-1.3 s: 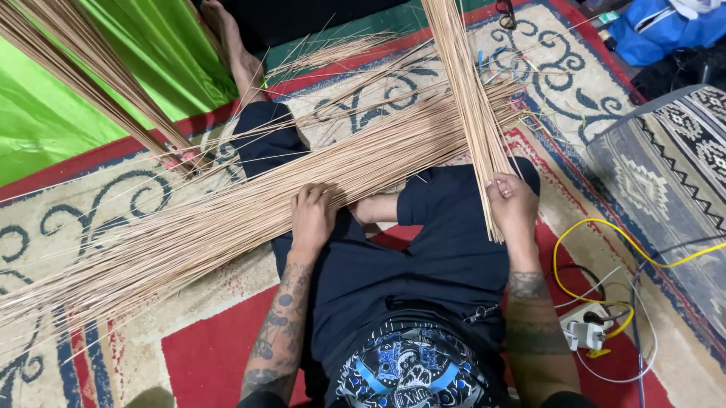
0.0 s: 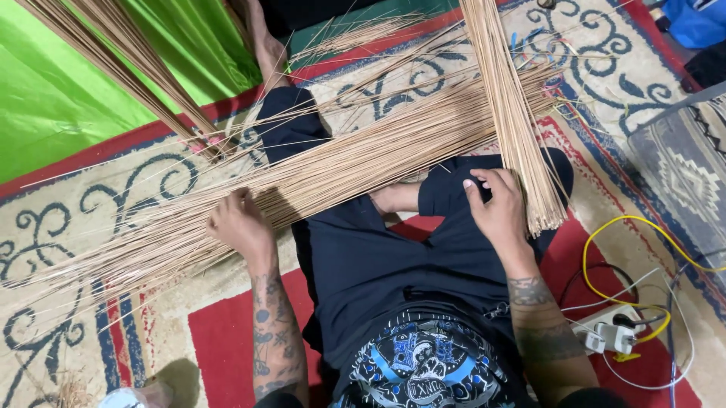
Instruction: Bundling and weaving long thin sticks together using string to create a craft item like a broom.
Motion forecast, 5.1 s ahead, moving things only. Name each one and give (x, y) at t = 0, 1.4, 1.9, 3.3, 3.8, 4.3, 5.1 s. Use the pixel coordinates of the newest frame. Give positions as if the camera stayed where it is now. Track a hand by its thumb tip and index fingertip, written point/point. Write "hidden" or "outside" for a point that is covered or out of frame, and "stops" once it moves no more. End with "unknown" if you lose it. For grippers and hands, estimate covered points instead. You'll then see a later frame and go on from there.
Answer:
long thin tan stick: hidden (493, 205) (419, 192) (341, 191) (347, 190) (298, 196) (210, 195)
left hand: (250, 197)/(249, 193) (394, 203)/(386, 202) (339, 181)/(338, 178) (311, 186)/(309, 175) (317, 186)/(320, 177) (317, 189)/(321, 181) (266, 191)/(268, 184)
right hand: (468, 184)/(472, 175) (442, 182)/(426, 182) (457, 191)/(447, 185) (489, 179)/(476, 177) (503, 179)/(488, 178) (502, 182)/(519, 177) (449, 214)/(439, 210)

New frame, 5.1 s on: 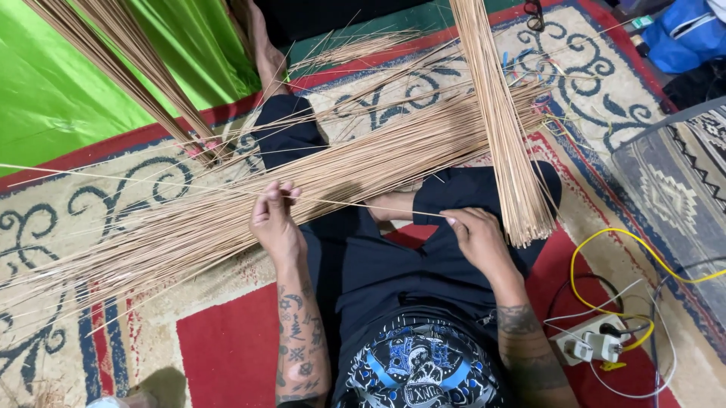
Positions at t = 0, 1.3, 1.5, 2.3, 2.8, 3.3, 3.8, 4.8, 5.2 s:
small bundle of thin sticks: (497, 105) (493, 108) (496, 106) (517, 112) stops
long thin tan stick: hidden hidden hidden hidden (327, 114) (561, 193) (529, 225) (489, 280) (411, 226)
left hand: (272, 190)/(274, 183) (326, 203)/(328, 203) (311, 205)/(309, 203) (134, 243)/(136, 239) (236, 217)/(233, 215) (356, 202)/(357, 198) (389, 207)/(380, 191) (382, 211)/(387, 191) (354, 208)/(360, 194)
right hand: (451, 220)/(441, 216) (503, 180)/(514, 167) (498, 179)/(512, 165) (437, 192)/(431, 182) (393, 192)/(387, 182) (494, 178)/(475, 181) (464, 199)/(447, 202) (401, 229)/(387, 229) (418, 222)/(404, 224)

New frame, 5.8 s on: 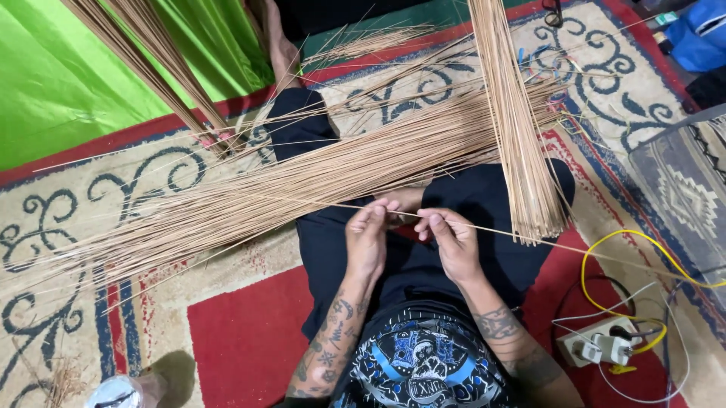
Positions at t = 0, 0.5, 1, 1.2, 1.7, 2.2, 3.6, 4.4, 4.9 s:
small bundle of thin sticks: (509, 104) (509, 104) (509, 104) (509, 104) (509, 104) (509, 104) (509, 104) (495, 91) (490, 95)
long thin tan stick: (454, 223) (352, 210) (344, 214) (328, 212) (297, 216) (265, 218) (273, 215) hidden hidden
left hand: (382, 207)/(386, 199) (351, 207)/(361, 197) (371, 209)/(377, 202) (351, 208)/(358, 202) (359, 208)/(371, 206) (330, 204)/(343, 202) (334, 201)/(339, 196) (358, 213)/(353, 198) (349, 211)/(352, 208)
right hand: (433, 215)/(419, 211) (445, 208)/(431, 200) (439, 208)/(429, 200) (467, 202)/(459, 195) (444, 204)/(437, 204) (428, 217)/(427, 207) (417, 225)/(423, 240) (515, 200)/(516, 179) (518, 196)/(519, 189)

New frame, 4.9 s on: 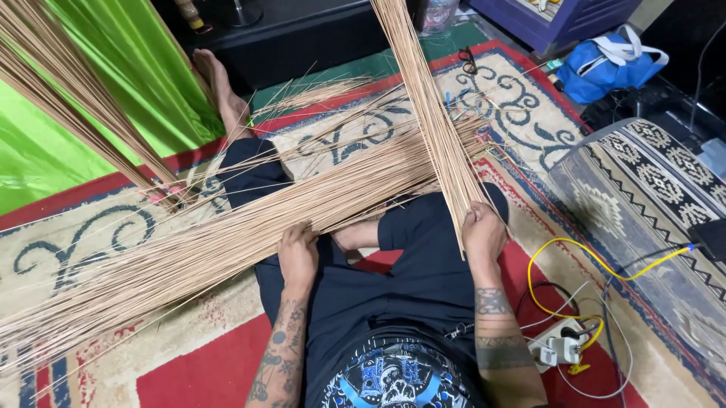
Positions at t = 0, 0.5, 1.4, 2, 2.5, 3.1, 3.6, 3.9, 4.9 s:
long thin tan stick: hidden hidden (495, 210) (482, 224) (454, 228) (393, 227) (459, 225) (273, 227) (296, 231)
left hand: (318, 239)/(320, 236) (261, 238)/(263, 231) (341, 229)/(342, 225) (309, 225)/(294, 214) (321, 222)/(310, 215) (285, 229)/(293, 220) (323, 223)/(329, 208) (288, 224)/(291, 218) (305, 221)/(307, 220)
right hand: (471, 212)/(471, 206) (424, 230)/(430, 213) (513, 208)/(493, 202) (453, 214)/(440, 211) (448, 223)/(436, 217) (433, 220)/(422, 218) (407, 227)/(396, 224) (445, 212)/(433, 208) (428, 220)/(444, 202)

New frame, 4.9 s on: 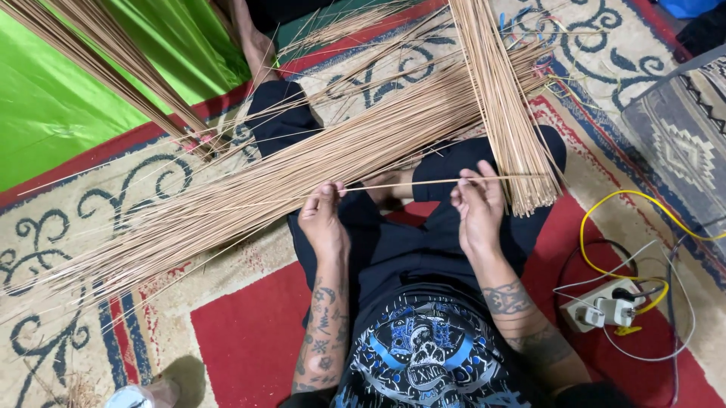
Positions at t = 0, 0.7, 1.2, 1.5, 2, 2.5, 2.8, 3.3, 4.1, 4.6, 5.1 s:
long thin tan stick: (318, 195) (469, 110) (447, 91) (435, 85) hidden hidden hidden hidden hidden hidden hidden
left hand: (327, 185)/(329, 184) (385, 200)/(387, 190) (424, 240)/(418, 232) (425, 239)/(420, 235) (370, 212)/(366, 201) (331, 196)/(330, 195) (331, 197)/(328, 195) (330, 201)/(326, 190) (318, 195)/(314, 196) (244, 199)/(243, 200) (236, 210)/(238, 201)
right hand: (461, 184)/(481, 163) (452, 190)/(443, 171) (423, 203)/(419, 191) (420, 205)/(412, 192) (492, 162)/(487, 152) (539, 163)/(541, 160) (527, 170)/(530, 161) (518, 172)/(522, 164) (526, 166)/(534, 159) (441, 197)/(435, 191) (435, 207)/(429, 199)

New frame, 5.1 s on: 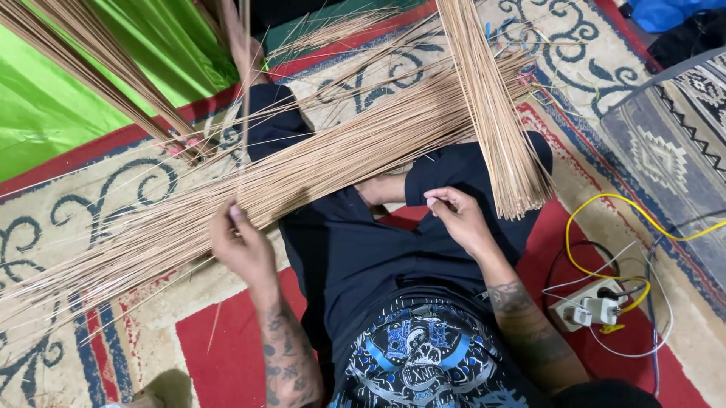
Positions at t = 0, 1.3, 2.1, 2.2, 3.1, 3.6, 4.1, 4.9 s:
long thin tan stick: (245, 130) (498, 200) (388, 195) (377, 199) (253, 229) (183, 196) (443, 68) (393, 43)
left hand: (233, 206)/(235, 197) (278, 209)/(286, 201) (273, 213)/(289, 207) (308, 207)/(313, 200) (317, 210)/(325, 204) (329, 213)/(330, 211) (389, 189)/(391, 168) (384, 173)/(382, 166)
right hand: (431, 203)/(425, 196) (456, 183)/(441, 192) (484, 170)/(468, 169) (479, 171)/(463, 171) (455, 184)/(459, 178) (408, 219)/(401, 220) (459, 184)/(450, 171) (446, 190)/(436, 179)

